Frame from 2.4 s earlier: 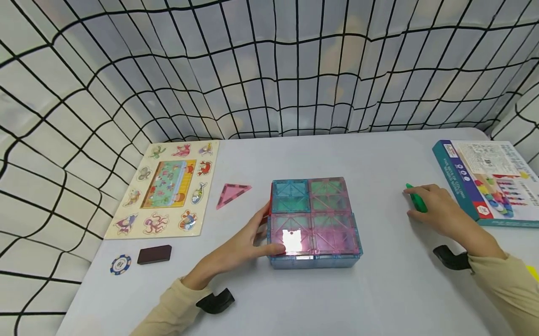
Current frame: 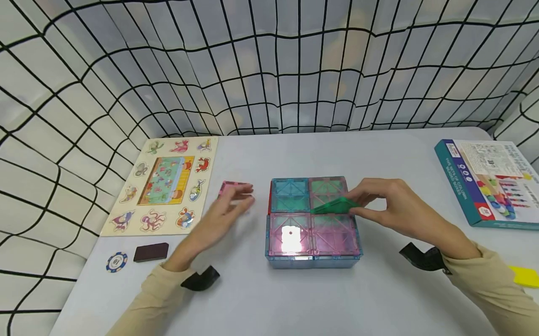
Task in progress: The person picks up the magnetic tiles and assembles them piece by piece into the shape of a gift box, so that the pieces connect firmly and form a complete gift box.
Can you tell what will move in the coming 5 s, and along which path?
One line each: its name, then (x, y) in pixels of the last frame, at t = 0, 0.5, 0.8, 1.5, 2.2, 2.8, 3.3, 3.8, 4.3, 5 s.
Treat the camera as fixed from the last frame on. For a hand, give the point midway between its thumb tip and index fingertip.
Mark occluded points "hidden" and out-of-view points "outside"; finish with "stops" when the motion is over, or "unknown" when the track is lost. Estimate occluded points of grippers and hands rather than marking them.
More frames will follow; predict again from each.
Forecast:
pink triangular magnetic tile: (229, 187) (232, 188) (229, 190) (265, 191) (286, 207) (285, 208) (286, 204) (285, 210) (282, 213) (286, 198)
left hand: (244, 193) (223, 188) (221, 187) (255, 192) (280, 213) (278, 211) (277, 210) (276, 211) (273, 215) (273, 202)

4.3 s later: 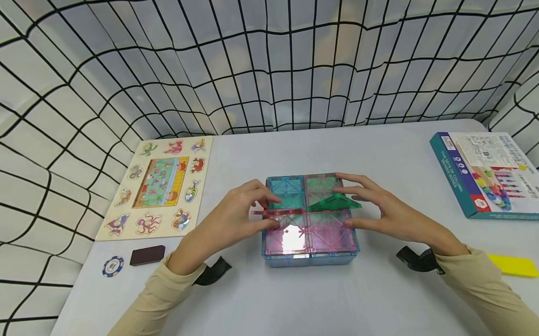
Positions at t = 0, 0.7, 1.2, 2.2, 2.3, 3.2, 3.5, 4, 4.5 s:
pink triangular magnetic tile: (276, 213) (279, 197) (281, 201) (278, 206) (279, 204) (264, 189) (254, 185) (261, 185) (281, 203)
left hand: (268, 214) (268, 201) (271, 203) (268, 207) (269, 207) (243, 188) (245, 195) (248, 185) (274, 206)

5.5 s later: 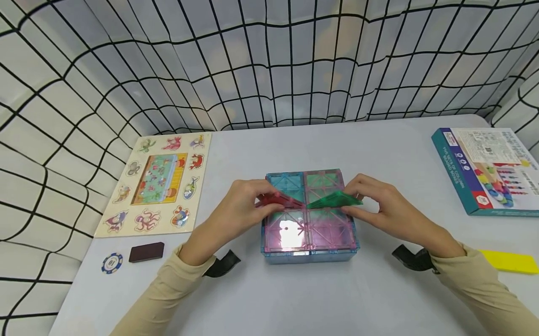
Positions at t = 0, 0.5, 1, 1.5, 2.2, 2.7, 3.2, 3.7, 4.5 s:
green triangular magnetic tile: (335, 201) (336, 201) (333, 200) (318, 200) (308, 206) (305, 200) (311, 201) (280, 199) (281, 201)
pink triangular magnetic tile: (280, 200) (279, 204) (278, 199) (282, 189) (306, 197) (330, 183) (356, 187) (338, 194) (335, 201)
left hand: (274, 206) (270, 206) (265, 202) (268, 196) (292, 204) (289, 201) (294, 202) (263, 200) (264, 205)
right hand: (333, 209) (332, 209) (334, 207) (311, 205) (306, 207) (331, 185) (355, 188) (340, 196) (335, 200)

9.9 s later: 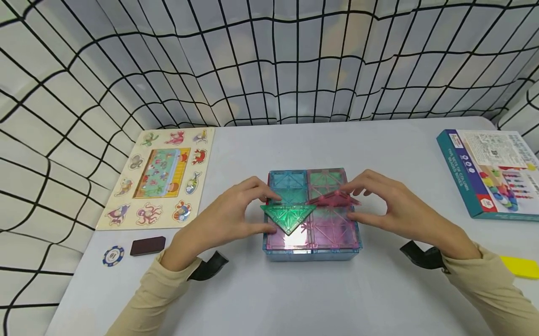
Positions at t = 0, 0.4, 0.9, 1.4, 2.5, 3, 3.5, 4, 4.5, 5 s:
green triangular magnetic tile: (288, 217) (290, 217) (282, 197) stops
left hand: (268, 215) (281, 221) (266, 195) (270, 202) (271, 205) stops

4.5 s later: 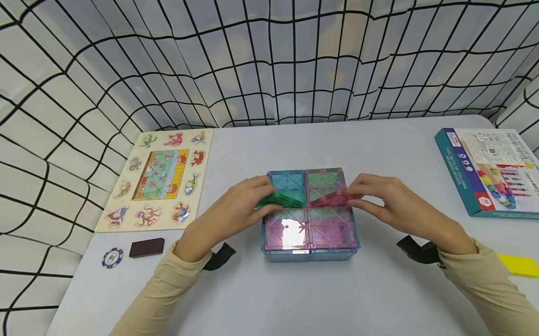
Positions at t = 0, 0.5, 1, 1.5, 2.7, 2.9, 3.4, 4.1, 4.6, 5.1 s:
green triangular magnetic tile: (280, 200) (280, 200) (280, 201) (279, 200) (278, 201) (279, 199) (274, 181) (296, 176) (285, 161) (274, 181)
left hand: (269, 206) (268, 207) (268, 208) (266, 208) (267, 205) (266, 205) (259, 190) (277, 182) (264, 173) (255, 186)
right hand: (335, 204) (334, 204) (334, 204) (333, 205) (333, 202) (335, 203) (327, 190) (298, 188) (315, 180) (332, 202)

